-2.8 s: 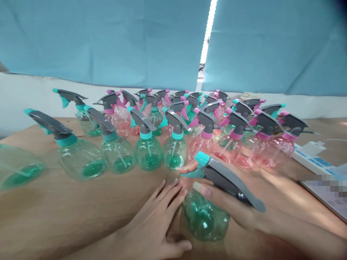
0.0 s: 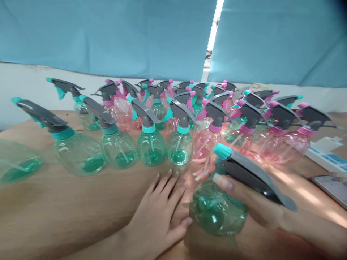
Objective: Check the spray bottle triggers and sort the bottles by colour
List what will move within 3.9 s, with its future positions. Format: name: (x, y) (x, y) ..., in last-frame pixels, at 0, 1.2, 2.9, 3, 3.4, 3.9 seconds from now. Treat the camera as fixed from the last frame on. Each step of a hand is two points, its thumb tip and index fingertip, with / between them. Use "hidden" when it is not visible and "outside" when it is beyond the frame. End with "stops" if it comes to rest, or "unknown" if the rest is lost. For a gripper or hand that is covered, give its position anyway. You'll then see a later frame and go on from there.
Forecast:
green spray bottle with grey and teal trigger: (222, 200) (220, 198) (221, 199) (221, 199) (221, 199) (219, 193)
right hand: (219, 174)/(200, 176) (214, 180)/(197, 167) (206, 181)/(194, 164) (204, 179)/(192, 163) (217, 170)/(205, 177) (210, 175)/(196, 154)

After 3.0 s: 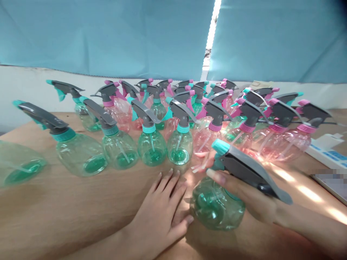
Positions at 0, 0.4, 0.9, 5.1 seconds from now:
left hand: (187, 217)/(191, 186) (187, 217)/(191, 186) (186, 216)/(191, 185) (184, 210)/(189, 183)
right hand: (204, 177)/(193, 162) (217, 168)/(205, 176) (210, 174)/(196, 153) unknown

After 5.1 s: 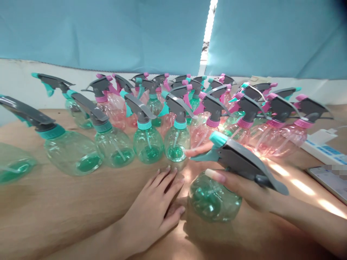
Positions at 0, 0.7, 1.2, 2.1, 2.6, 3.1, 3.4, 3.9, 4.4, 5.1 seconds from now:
green spray bottle with grey and teal trigger: hidden (218, 189) (217, 188) (219, 191) (215, 208) (161, 254) outside outside outside (43, 162)
green spray bottle with grey and teal trigger: (68, 147) (68, 147) (68, 147) (68, 147) (68, 147) (68, 147) (68, 147) (68, 147) (68, 147) (68, 161)
left hand: (181, 207)/(186, 180) (181, 207)/(186, 181) (181, 207)/(186, 181) (184, 205)/(187, 180) (188, 226)/(192, 181) outside/(166, 211) outside/(102, 246) outside outside (25, 172)/(16, 154)

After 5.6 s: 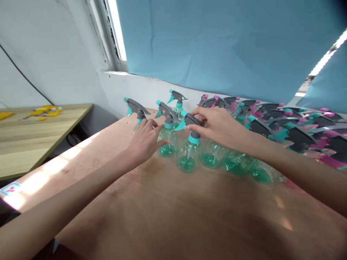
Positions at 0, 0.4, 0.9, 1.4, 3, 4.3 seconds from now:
green spray bottle with grey and teal trigger: (190, 150) (203, 169) (251, 202) (300, 213) outside outside
left hand: (169, 141)/(167, 129) (169, 145)/(163, 131) (278, 253)/(254, 177) outside/(325, 193) (300, 235)/(304, 199) (296, 228)/(293, 200)
right hand: (188, 127)/(190, 122) (203, 143)/(202, 136) (280, 181)/(265, 163) outside outside outside

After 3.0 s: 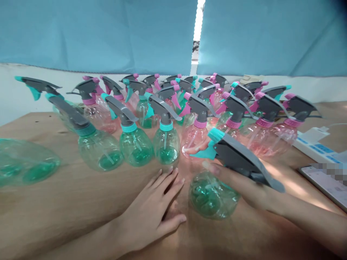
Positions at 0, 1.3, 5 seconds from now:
left hand: (183, 218)/(187, 178) (181, 211)/(184, 181) (183, 212)/(184, 182)
right hand: (204, 170)/(186, 164) (202, 170)/(185, 150) (208, 174)/(192, 155)

